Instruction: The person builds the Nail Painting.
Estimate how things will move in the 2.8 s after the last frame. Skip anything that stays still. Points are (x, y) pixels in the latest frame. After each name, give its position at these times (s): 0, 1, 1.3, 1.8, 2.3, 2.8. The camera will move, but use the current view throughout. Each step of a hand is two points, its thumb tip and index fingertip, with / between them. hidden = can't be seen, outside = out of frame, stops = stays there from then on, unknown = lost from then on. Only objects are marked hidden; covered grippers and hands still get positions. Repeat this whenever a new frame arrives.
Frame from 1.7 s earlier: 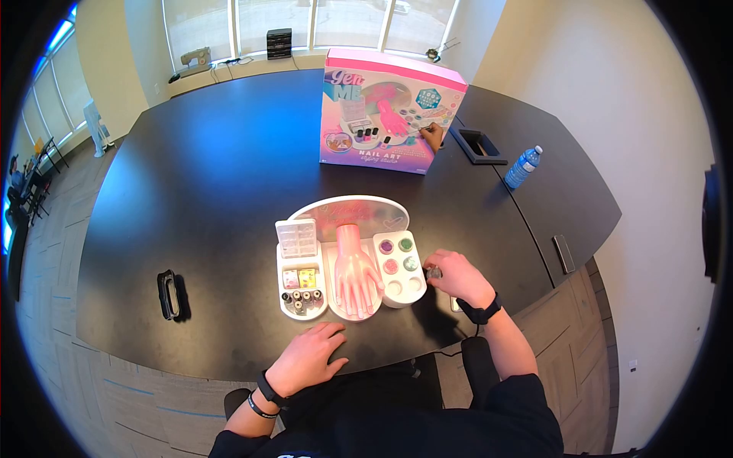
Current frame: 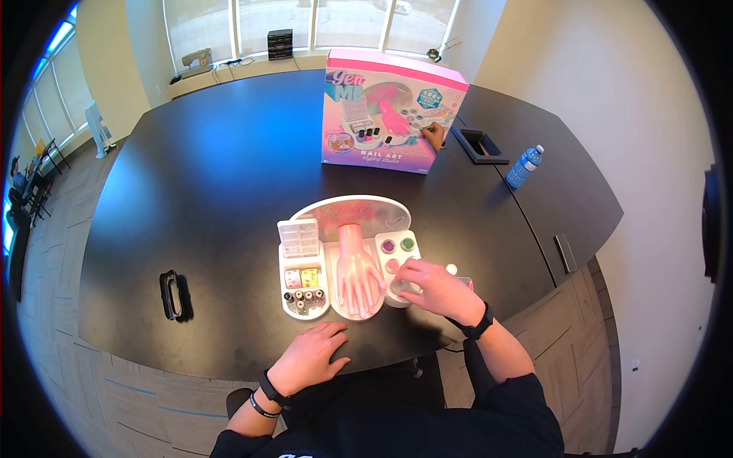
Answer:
small white glitter pot: (451, 269) (451, 269) (450, 269) (449, 269) (445, 264) (422, 280)
left hand: (347, 357)/(345, 338) (348, 358)/(345, 339) (348, 358)/(345, 338) (362, 359)/(363, 343) (370, 362)/(371, 356) (368, 361)/(370, 356)
right hand: (400, 292)/(398, 280) (401, 287)/(397, 281) (415, 275)/(410, 267) (448, 271)/(448, 258) (439, 270)/(441, 258) (420, 286)/(416, 273)

